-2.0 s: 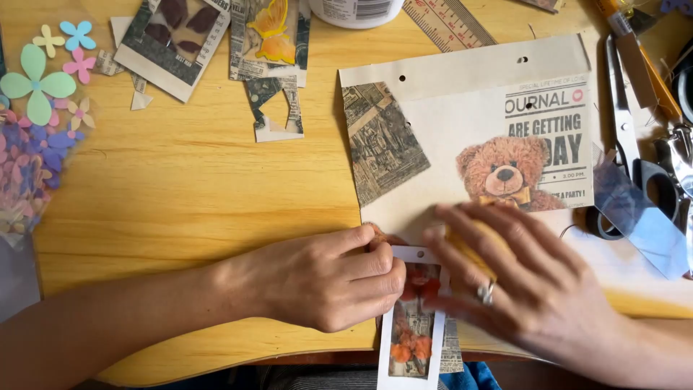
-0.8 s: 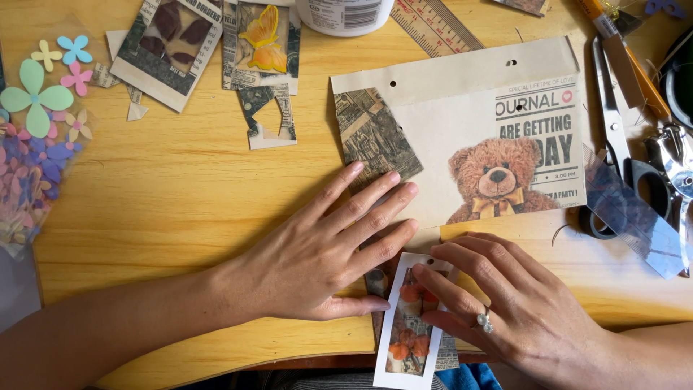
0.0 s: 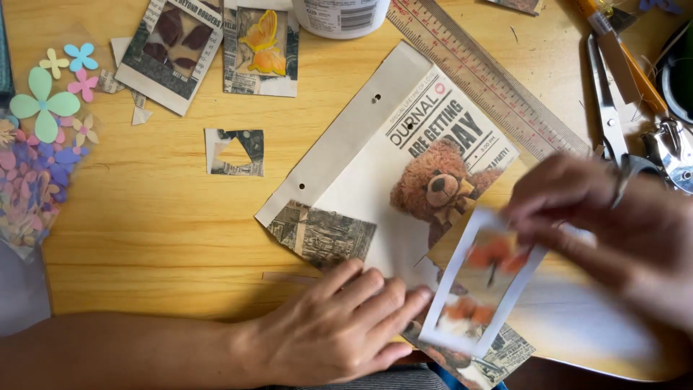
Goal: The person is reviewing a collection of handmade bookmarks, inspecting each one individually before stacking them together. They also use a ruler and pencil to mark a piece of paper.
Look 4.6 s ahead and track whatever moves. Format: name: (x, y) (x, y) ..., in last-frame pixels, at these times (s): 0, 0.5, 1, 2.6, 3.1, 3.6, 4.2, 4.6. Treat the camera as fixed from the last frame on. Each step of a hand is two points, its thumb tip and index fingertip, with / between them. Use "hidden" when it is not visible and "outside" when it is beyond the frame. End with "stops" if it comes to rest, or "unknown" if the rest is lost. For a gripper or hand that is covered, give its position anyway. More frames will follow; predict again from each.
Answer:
white-framed bookmark with orange flowers: (484, 283) (483, 228) (485, 216) hidden hidden hidden (516, 243) (467, 237)
teddy bear printed paper sheet: (403, 206) (399, 213) (434, 241) (451, 198) (449, 284) (431, 222) (428, 183) (428, 183)
left hand: (416, 351)/(423, 289) (355, 285)/(371, 194) (384, 350)/(402, 264) (354, 343)/(408, 345) (401, 278)/(398, 323) (305, 215)/(344, 201) (304, 202)/(324, 195) (317, 204)/(326, 199)
right hand: (524, 237)/(509, 228) (533, 151)/(525, 136) (527, 149)/(527, 120) unknown

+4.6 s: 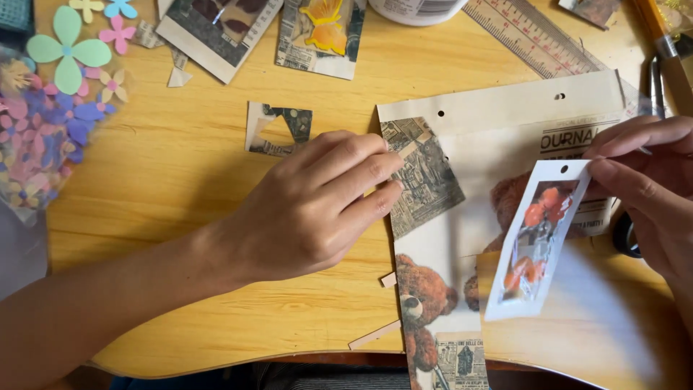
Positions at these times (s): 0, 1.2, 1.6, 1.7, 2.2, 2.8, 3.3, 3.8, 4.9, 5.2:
white-framed bookmark with orange flowers: (537, 239) (490, 266) (490, 266) (490, 266) (490, 266) (431, 252) (440, 231) (432, 210) (428, 231) (428, 231)
left hand: (386, 188)/(391, 184) (380, 190)/(394, 182) (382, 188)/(395, 182) (383, 187)/(396, 180) (380, 189)/(406, 173) (356, 198)/(397, 178) (365, 195)/(400, 174) (365, 184)/(398, 160) (360, 196)/(388, 179) (359, 196)/(389, 179)

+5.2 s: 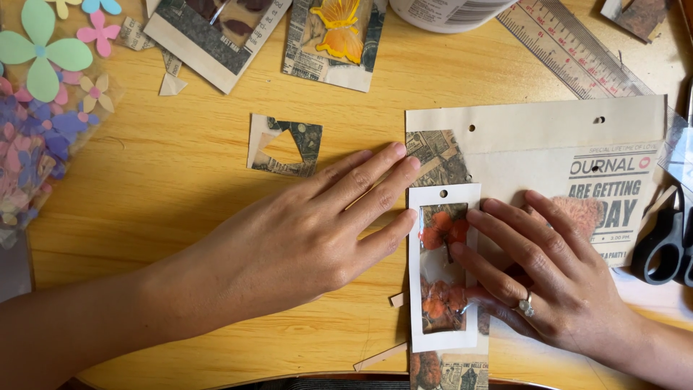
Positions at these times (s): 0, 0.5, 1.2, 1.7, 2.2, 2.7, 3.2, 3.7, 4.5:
left hand: (369, 226)/(403, 208) (369, 234)/(402, 207) (386, 233)/(397, 213) (433, 352)/(410, 218) (431, 334)/(409, 218) (430, 334)/(405, 220) (424, 337)/(406, 220) stops
right hand: (463, 293)/(460, 250) (464, 295)/(460, 249) (443, 324)/(456, 248) (445, 325)/(456, 249) (445, 328)/(459, 249) (444, 339)/(465, 255) (447, 341)/(465, 252) stops

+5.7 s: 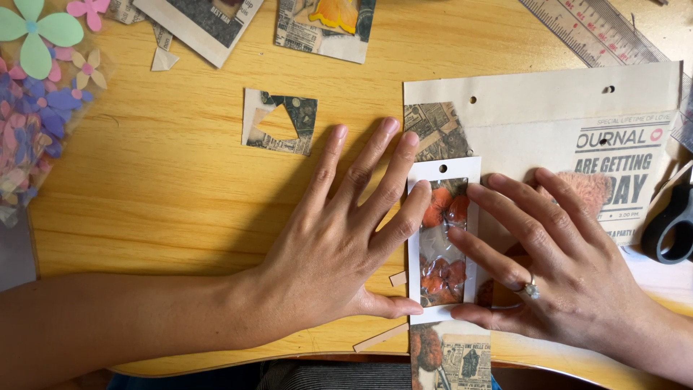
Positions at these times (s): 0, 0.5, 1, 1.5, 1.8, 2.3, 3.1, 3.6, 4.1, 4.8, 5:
left hand: (431, 319)/(430, 177) (426, 315)/(416, 183) (427, 315)/(420, 182) (427, 315)/(422, 180) (427, 315)/(421, 182) (427, 316)/(419, 182) (430, 317)/(423, 180) stops
right hand: (449, 321)/(456, 234) (446, 321)/(450, 229) (447, 324)/(457, 231) (450, 324)/(461, 229) (449, 323)/(462, 229) (451, 324)/(461, 230) (448, 323)/(467, 224) (447, 326)/(492, 228) (448, 325)/(490, 231) (450, 325)/(478, 233) (450, 324)/(479, 233)

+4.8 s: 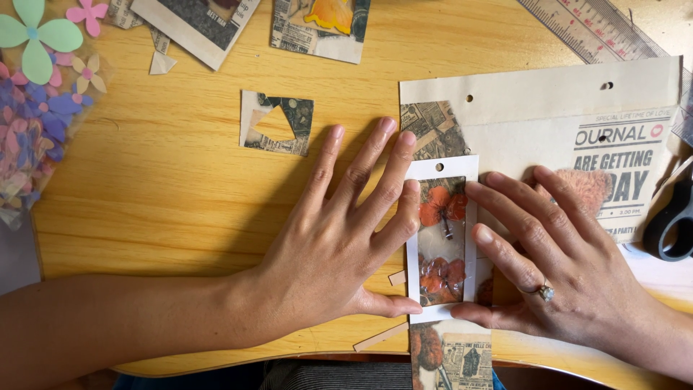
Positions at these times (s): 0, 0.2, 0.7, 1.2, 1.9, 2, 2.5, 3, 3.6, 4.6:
left hand: (432, 314)/(420, 178) (429, 315)/(421, 179) (429, 316)/(419, 179) (429, 313)/(415, 182) (428, 320)/(420, 174) (431, 318)/(421, 172) (429, 313)/(417, 177) (427, 313)/(417, 174) (411, 306)/(423, 158) (420, 310)/(427, 162)
right hand: (449, 323)/(474, 231) (448, 323)/(474, 231) (448, 324)/(473, 230) (446, 316)/(430, 244) (449, 313)/(439, 239) (449, 311)/(438, 239) (449, 313)/(439, 237) (447, 312)/(439, 235) (464, 305)/(462, 215) (453, 311)/(461, 230)

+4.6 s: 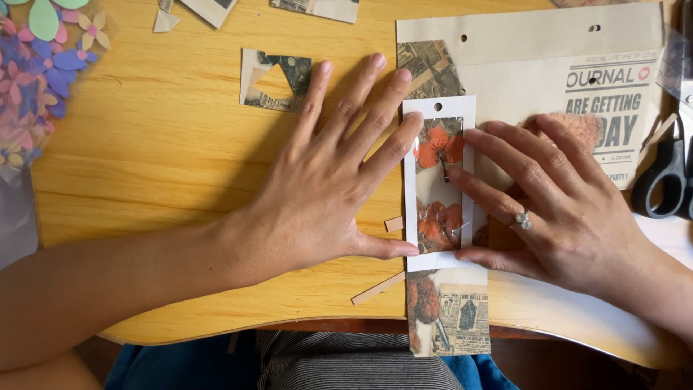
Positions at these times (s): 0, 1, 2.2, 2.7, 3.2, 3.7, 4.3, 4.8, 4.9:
white-framed bookmark with orange flowers: (439, 183) (437, 284) (455, 218) (445, 228) stops
teddy bear printed paper sheet: (498, 119) (498, 119) (490, 97) stops
left hand: (418, 262)/(420, 110) (422, 237)/(419, 98) (413, 173)/(438, 99) (429, 203)/(439, 97) stops
right hand: (451, 262)/(455, 173) (441, 339)/(433, 256) (458, 270)/(455, 190) (443, 307)/(430, 212) (438, 313)/(427, 218) stops

